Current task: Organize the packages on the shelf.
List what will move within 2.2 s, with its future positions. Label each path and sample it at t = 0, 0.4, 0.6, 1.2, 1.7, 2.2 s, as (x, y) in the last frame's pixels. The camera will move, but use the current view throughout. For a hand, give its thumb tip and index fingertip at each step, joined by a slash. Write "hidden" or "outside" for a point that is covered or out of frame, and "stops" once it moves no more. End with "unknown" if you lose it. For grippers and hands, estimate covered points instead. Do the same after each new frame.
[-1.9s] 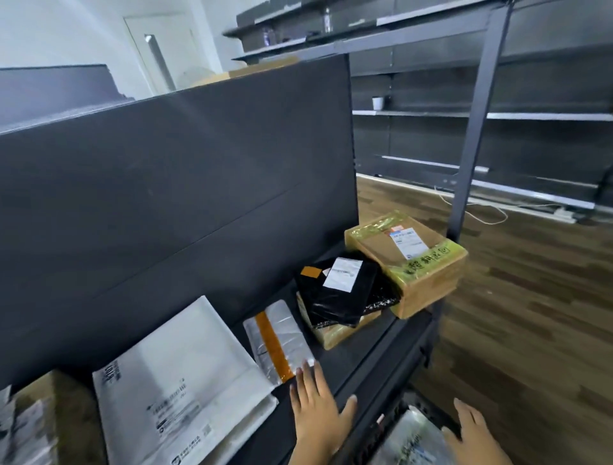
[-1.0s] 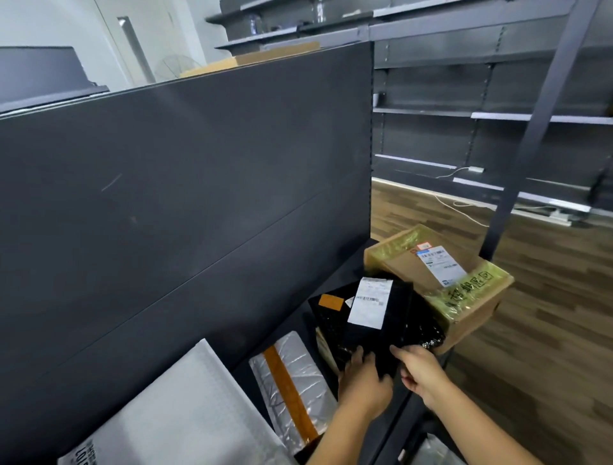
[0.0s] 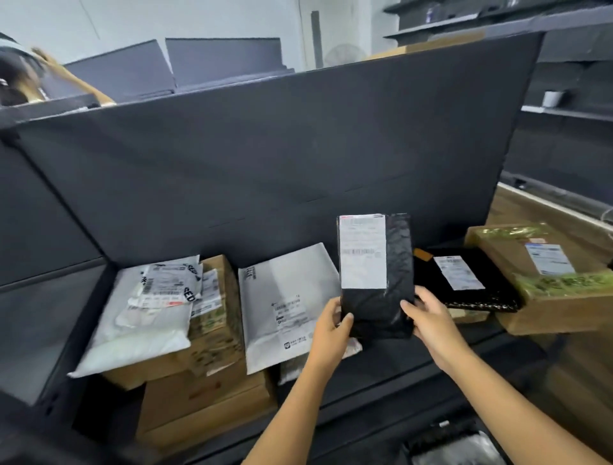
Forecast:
small black plastic-wrapped package: (375, 275) (320, 239) (294, 228) (268, 230) (267, 306) (266, 319)
left hand: (348, 315)/(356, 301) (293, 275)/(303, 266) (273, 268)/(282, 258) (244, 268)/(248, 252) (261, 332)/(251, 306) (294, 389)/(282, 376)
right hand: (398, 298)/(393, 284) (343, 250)/(347, 237) (319, 247)/(314, 235) (297, 248)/(286, 238) (286, 318)/(287, 294) (286, 357)/(277, 333)

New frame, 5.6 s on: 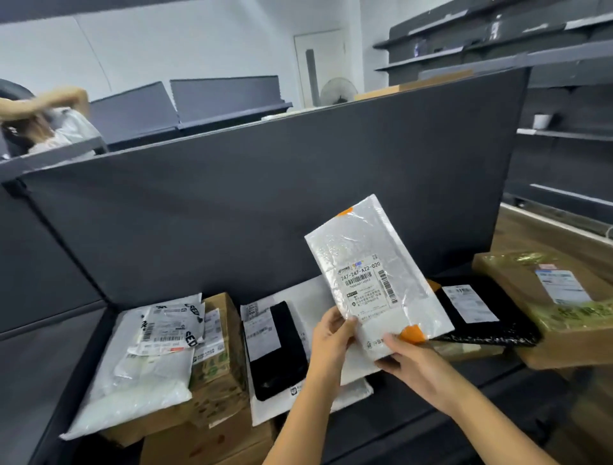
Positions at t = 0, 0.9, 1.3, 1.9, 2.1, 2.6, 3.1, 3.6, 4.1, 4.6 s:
white mailer with orange tape: hidden (313, 308) (292, 310) (284, 317) (289, 323) (272, 327) (268, 330) (272, 332) stops

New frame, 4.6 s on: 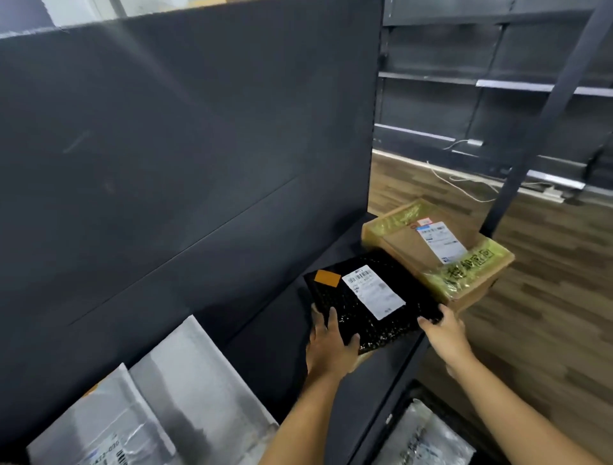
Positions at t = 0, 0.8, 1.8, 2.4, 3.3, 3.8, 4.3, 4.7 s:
black bubble mailer with orange sticker: (373, 298) (350, 286) (79, 416) outside (78, 375) (177, 396) (182, 400) (177, 404)
left hand: (357, 332)/(331, 304) (309, 347)/(297, 320) outside unknown
right hand: (419, 314)/(438, 302) (402, 328)/(404, 309) outside outside outside/(111, 419) outside/(214, 408) (208, 451)/(214, 388) outside/(163, 434)

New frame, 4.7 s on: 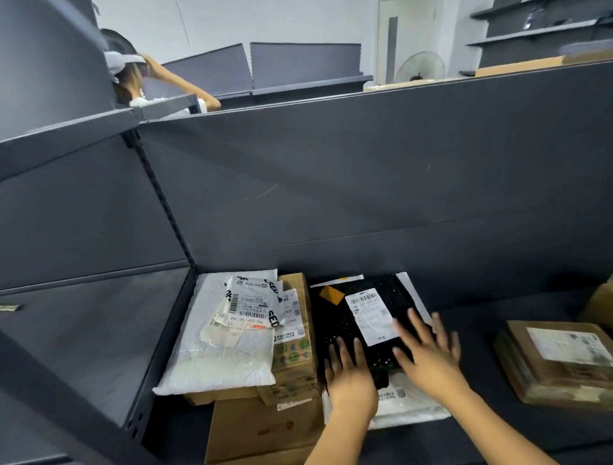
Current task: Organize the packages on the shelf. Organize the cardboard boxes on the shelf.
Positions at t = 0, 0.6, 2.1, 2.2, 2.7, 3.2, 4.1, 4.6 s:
black bubble mailer with orange sticker: (369, 323) (353, 317) stops
small cardboard box with white label: (562, 360) (562, 360) (577, 350) (576, 351) (566, 350) (601, 343) (513, 341) (457, 324)
left hand: (359, 375)/(350, 335) (404, 355)/(377, 314) (529, 333)/(510, 307) (527, 333)/(512, 309) (523, 348)/(522, 348) (547, 357)/(539, 347) (452, 291)/(424, 265) (406, 313)/(398, 289)
right hand: (391, 343)/(395, 314) (431, 370)/(429, 333) (593, 368)/outside (573, 368)/(595, 388) (580, 365)/(601, 367) outside (590, 331)/(585, 311) (552, 347)/(536, 283)

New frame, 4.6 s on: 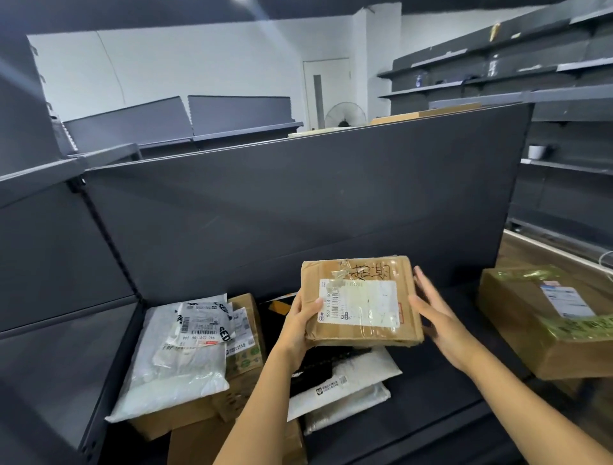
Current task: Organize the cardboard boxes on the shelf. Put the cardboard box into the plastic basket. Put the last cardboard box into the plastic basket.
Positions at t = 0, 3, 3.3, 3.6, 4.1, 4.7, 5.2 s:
small cardboard box with white label: (361, 302) outside outside outside outside stops
right hand: (407, 298)/(408, 264) outside outside outside (574, 394)/(588, 385) outside outside

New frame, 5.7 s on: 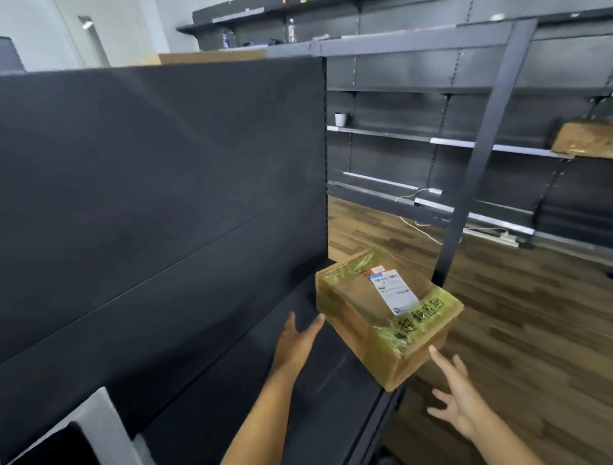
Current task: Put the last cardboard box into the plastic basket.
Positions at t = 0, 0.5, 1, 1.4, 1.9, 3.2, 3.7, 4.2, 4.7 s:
large cardboard box with yellow tape: (388, 312) (386, 314) (373, 345) (299, 323) outside (281, 396) outside outside outside
left hand: (322, 311)/(292, 307) (381, 326)/(353, 317) (358, 370)/(359, 370) outside/(197, 415) unknown
right hand: (425, 344)/(451, 350) (432, 306)/(449, 298) (427, 353)/(432, 352) outside/(415, 355) unknown

